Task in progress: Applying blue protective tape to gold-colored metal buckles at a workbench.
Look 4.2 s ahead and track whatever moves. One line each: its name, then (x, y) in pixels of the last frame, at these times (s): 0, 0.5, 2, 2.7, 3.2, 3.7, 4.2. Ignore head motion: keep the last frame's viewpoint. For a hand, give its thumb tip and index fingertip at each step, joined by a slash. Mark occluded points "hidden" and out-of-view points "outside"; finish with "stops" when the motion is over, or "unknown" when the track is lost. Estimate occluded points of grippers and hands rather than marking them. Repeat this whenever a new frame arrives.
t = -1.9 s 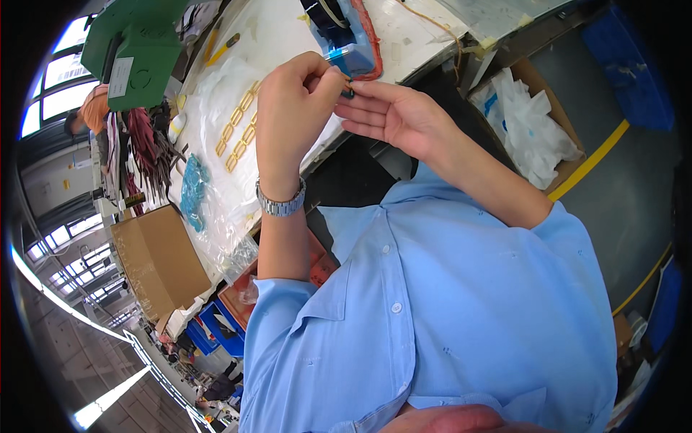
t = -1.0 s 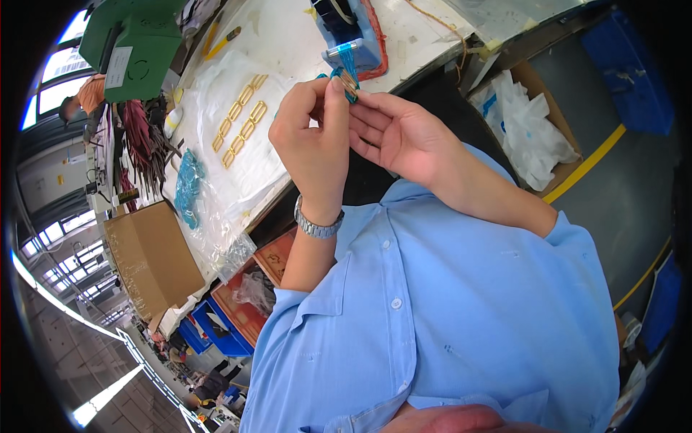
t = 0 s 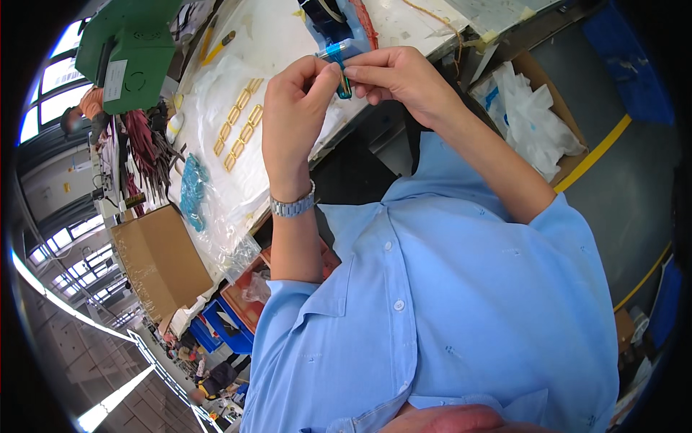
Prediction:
gold metal buckle: (343, 83) (342, 79) (381, 132) (344, 151) (276, 114) (287, 110) (288, 109)
left hand: (336, 66)/(332, 83) (348, 93)/(335, 78) (366, 125)/(371, 122) (338, 159)/(333, 144) (284, 120)/(268, 113) (296, 115)/(272, 96) (297, 116)/(279, 91)
right hand: (349, 70)/(340, 74) (353, 69)/(340, 75) (389, 119)/(375, 121) (350, 138)/(350, 139) (341, 122)/(334, 120) (343, 119)/(334, 113) (332, 110)/(323, 98)

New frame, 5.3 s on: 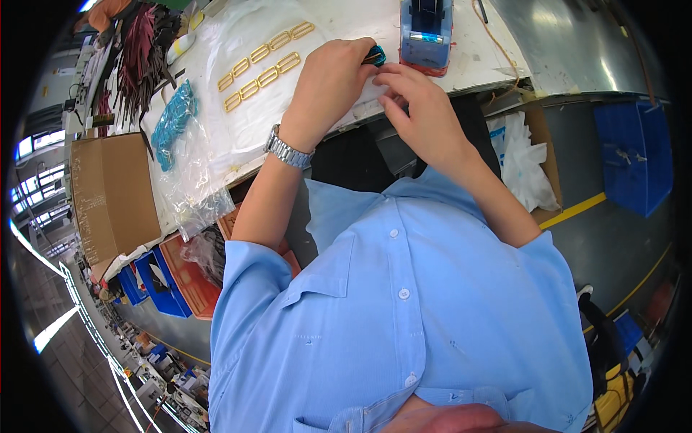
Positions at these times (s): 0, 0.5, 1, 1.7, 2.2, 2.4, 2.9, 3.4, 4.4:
gold metal buckle: (289, 62) (289, 62) (289, 62) (289, 62) (289, 62) (289, 62) (296, 57) (308, 49) (410, 104)
strip of blue tape: hidden hidden hidden hidden hidden hidden (427, 31) (417, 79) (413, 80)
left hand: (369, 68)/(372, 48) (368, 65)/(374, 43) (371, 66)/(380, 36) (369, 65)/(375, 27) (348, 54)/(345, 24) (288, 59)/(284, 54) (290, 64)/(287, 61) (297, 56)/(304, 48) (403, 118)/(400, 112)
right hand: (384, 101)/(380, 83) (378, 103)/(380, 58) (380, 105)/(378, 59) (383, 101)/(379, 57) (442, 91)/(434, 64) (476, 47)/(465, 34) (427, 30)/(424, 25) (420, 103)/(409, 104) (426, 113)/(404, 110)

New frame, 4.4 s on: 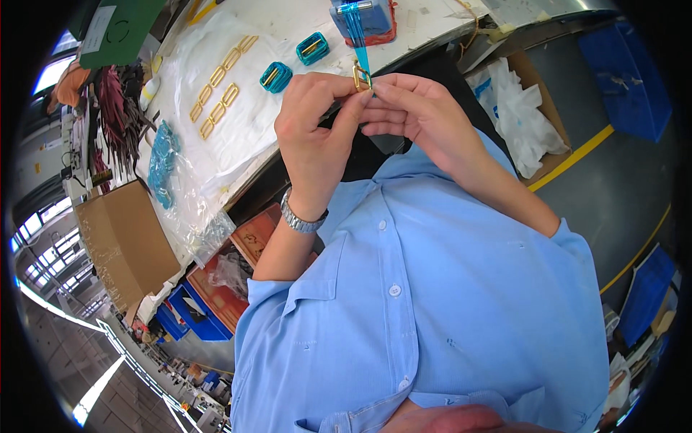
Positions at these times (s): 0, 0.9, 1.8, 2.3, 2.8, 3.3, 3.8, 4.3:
gold metal buckle: (361, 79) (360, 67) (355, 58) (353, 40) hidden hidden hidden (368, 68)
strip of blue tape: (360, 54) (359, 41) (353, 31) (352, 24) (354, 24) (354, 26) (358, 37) (356, 23)
left hand: (362, 95)/(354, 90) (352, 66)/(357, 71) (346, 51)/(352, 63) (350, 62)/(352, 59) (356, 61)/(353, 54) (360, 59)/(356, 54) (361, 87)/(356, 81) (361, 63)/(361, 58)
right hand: (384, 83)/(362, 87) (374, 79)/(365, 82) (350, 81)/(344, 53) (347, 53)/(343, 50) (358, 39)/(342, 51) (354, 42)/(345, 48) (359, 65)/(349, 81) (362, 39)/(351, 62)

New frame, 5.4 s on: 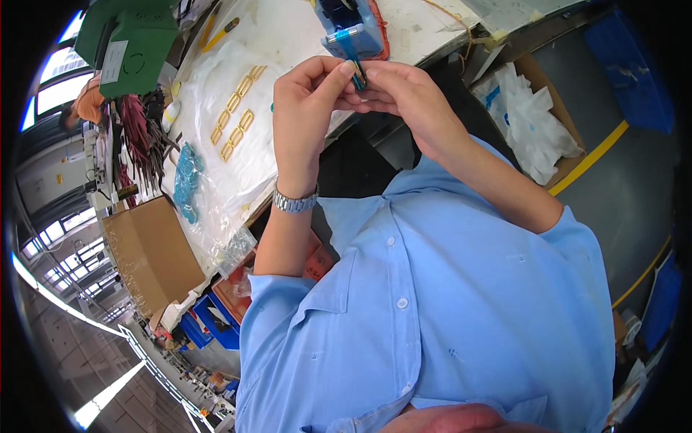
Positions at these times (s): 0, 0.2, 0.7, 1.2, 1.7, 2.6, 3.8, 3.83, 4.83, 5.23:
gold metal buckle: (357, 76) (353, 73) (348, 73) (345, 59) (345, 87) (345, 137) (280, 103) stops
gold metal buckle: (236, 136) (236, 136) (236, 136) (236, 136) (236, 136) (236, 136) hidden hidden (233, 108) (312, 113)
strip of blue tape: hidden hidden hidden hidden hidden hidden hidden hidden (343, 25) (361, 81)
left hand: (348, 65)/(354, 73) (340, 58)/(347, 73) (338, 52)/(340, 68) (346, 65)/(341, 60) (349, 61)/(347, 59) (348, 156)/(331, 131) (242, 135)/(239, 134) (242, 135)/(239, 133) (224, 107)/(227, 109) (285, 111)/(299, 104)
right hand: (373, 67)/(348, 78) (373, 63)/(349, 72) (355, 58)/(346, 64) (359, 57)/(345, 60) (364, 58)/(351, 61) (348, 122)/(346, 138) (391, 13)/(380, 13) (390, 10)/(381, 10) (340, 28)/(344, 31) (370, 106)/(364, 112)

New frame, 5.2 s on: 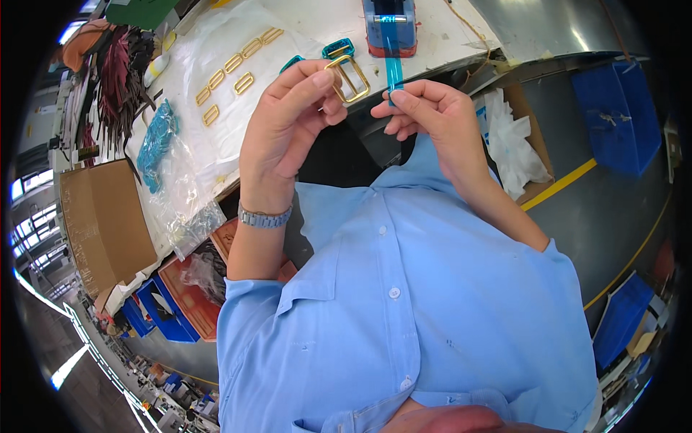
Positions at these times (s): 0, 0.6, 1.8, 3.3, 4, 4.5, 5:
gold metal buckle: (347, 80) (382, 88) (388, 79) (386, 47) (387, 48) (389, 48) (390, 41)
strip of blue tape: (394, 67) (391, 67) (387, 50) (385, 32) (392, 36) (386, 31) (388, 24)
left hand: (318, 71)/(332, 69) (379, 103)/(372, 98) (378, 64)/(380, 75) (381, 76)/(377, 68) (387, 71)/(386, 67) (386, 38)/(385, 49) (385, 30)/(380, 46)
right hand: (398, 92)/(387, 97) (398, 100)/(379, 93) (397, 88)/(384, 90) (388, 55)/(377, 50) (403, 52)/(380, 72) (389, 62)/(381, 54) (383, 54)/(375, 47)

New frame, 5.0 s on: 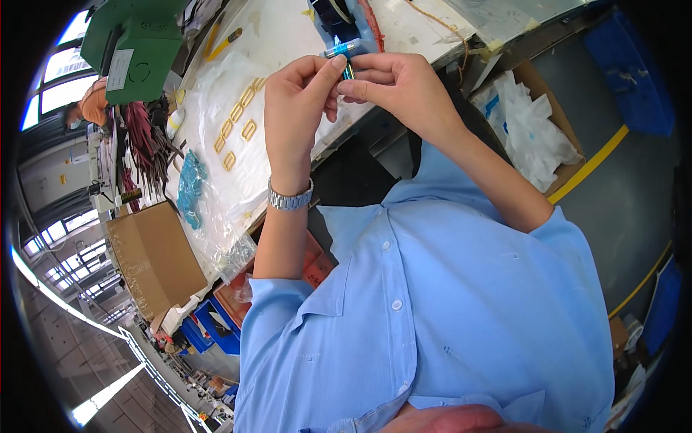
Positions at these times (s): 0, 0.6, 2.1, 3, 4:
gold metal buckle: (346, 70) (346, 73) (334, 135) (314, 85) (317, 86)
left hand: (341, 59)/(344, 75) (341, 64)/(345, 85) (336, 146)/(322, 136) (316, 95)/(309, 77) (237, 121)/(235, 119)
right hand: (344, 85)/(341, 76) (344, 89)/(345, 66) (343, 125)/(344, 127) (361, 109)/(350, 103) (350, 36)/(352, 33)

